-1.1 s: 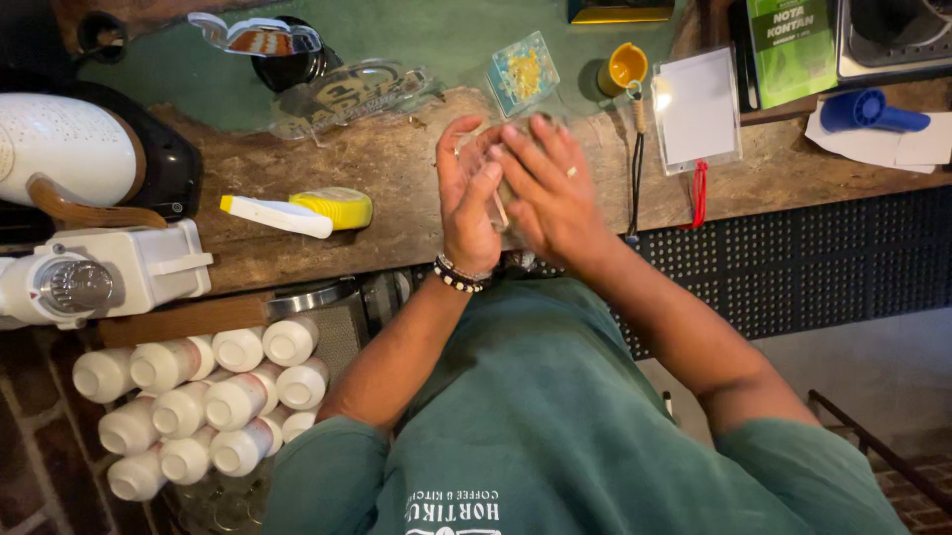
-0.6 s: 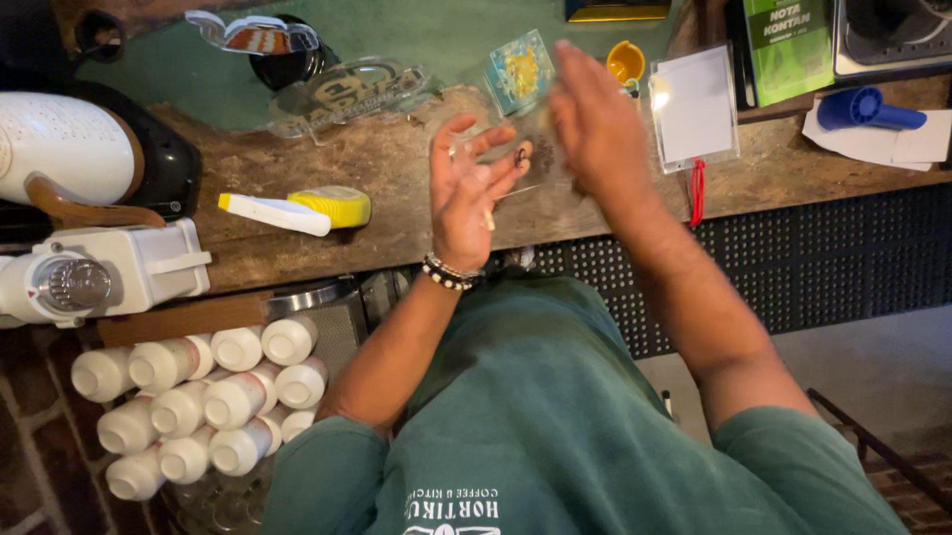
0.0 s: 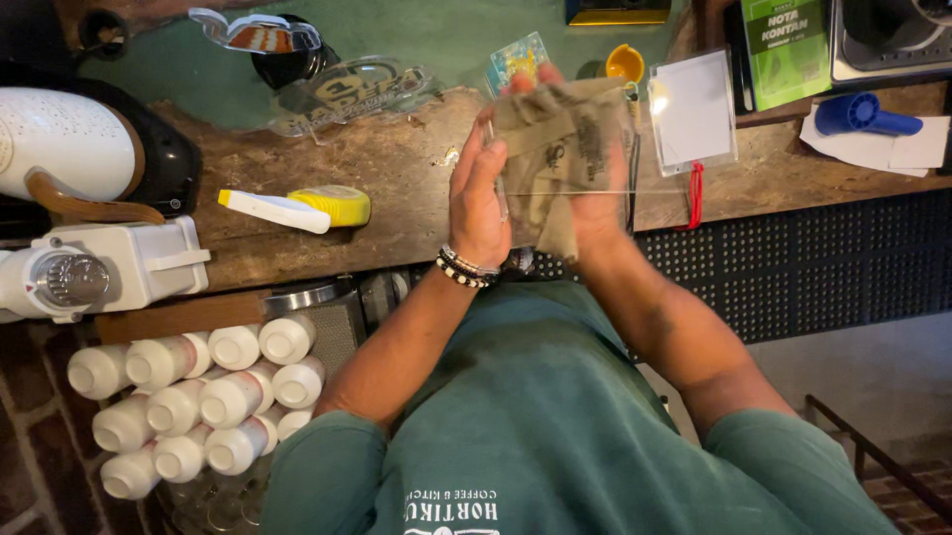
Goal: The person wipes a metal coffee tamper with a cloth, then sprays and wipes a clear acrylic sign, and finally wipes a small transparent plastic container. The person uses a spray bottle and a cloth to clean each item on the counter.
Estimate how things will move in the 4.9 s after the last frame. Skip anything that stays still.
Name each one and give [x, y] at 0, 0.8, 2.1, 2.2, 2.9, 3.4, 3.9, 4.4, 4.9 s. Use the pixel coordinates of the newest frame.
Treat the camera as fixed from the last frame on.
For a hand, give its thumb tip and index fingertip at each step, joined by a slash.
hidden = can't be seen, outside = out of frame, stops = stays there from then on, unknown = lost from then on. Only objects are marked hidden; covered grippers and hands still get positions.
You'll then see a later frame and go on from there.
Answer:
clear acrylic sign with black print: [559, 156] [548, 148] [463, 145] [461, 145] [394, 139] [401, 138] [394, 137] [402, 135] [401, 136]
olive-brown cloth: [558, 156] [575, 188] [512, 186] [506, 181] [444, 132] [430, 122] [430, 133] [438, 133] [447, 141]
left hand: [498, 147]/[506, 97] [496, 148]/[490, 134] [434, 161]/[444, 142] [427, 169]/[438, 148] [431, 195]/[408, 163] [431, 191]/[414, 167] [435, 189]/[402, 151] stops
right hand: [605, 107]/[548, 76] [590, 166]/[558, 90] [472, 206]/[484, 161] [469, 205]/[479, 159] [430, 166]/[440, 135] [443, 147]/[438, 130] [439, 149]/[429, 126] [444, 138]/[428, 124] [455, 151]/[449, 124]

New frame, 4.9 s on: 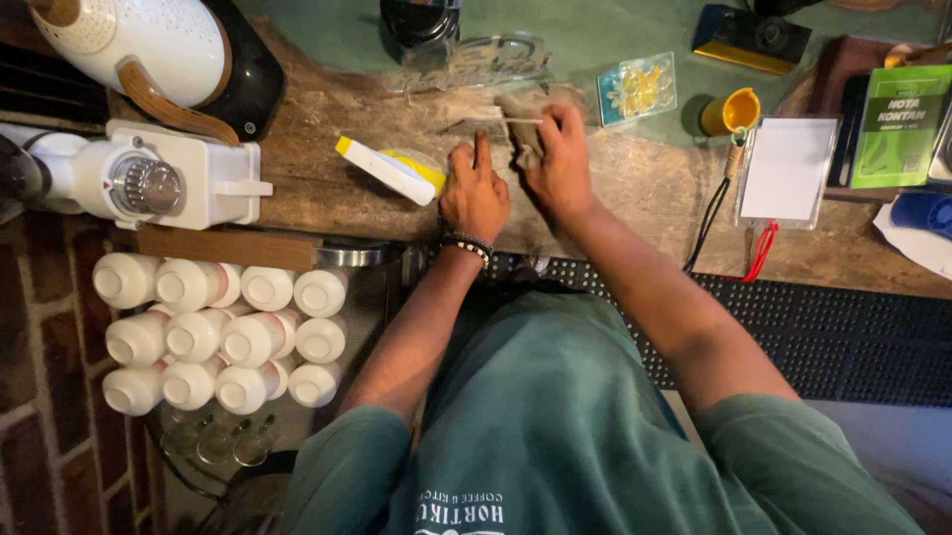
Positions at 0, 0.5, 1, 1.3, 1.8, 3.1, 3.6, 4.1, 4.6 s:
olive-brown cloth: [525, 134] [554, 150] [515, 130] [505, 136] [505, 136] [596, 218] [599, 217] [578, 192] [578, 192]
yellow spray bottle with white trigger: [400, 171] [400, 171] [400, 171] [400, 171] [400, 171] [400, 171] [400, 171] [666, 221] [797, 264]
left hand: [495, 178]/[480, 130] [497, 175]/[479, 127] [495, 179]/[482, 134] [498, 180]/[483, 138] [499, 183]/[478, 139] [545, 210]/[555, 201] [411, 201]/[332, 186] [601, 247]/[588, 198] [659, 161]/[646, 109]
right hand: [529, 146]/[534, 118] [553, 161]/[560, 140] [514, 160]/[506, 133] [510, 157]/[491, 130] [514, 152]/[492, 135] [633, 197]/[655, 182] [636, 197]/[640, 191] [610, 276]/[645, 187] [735, 226]/[735, 195]

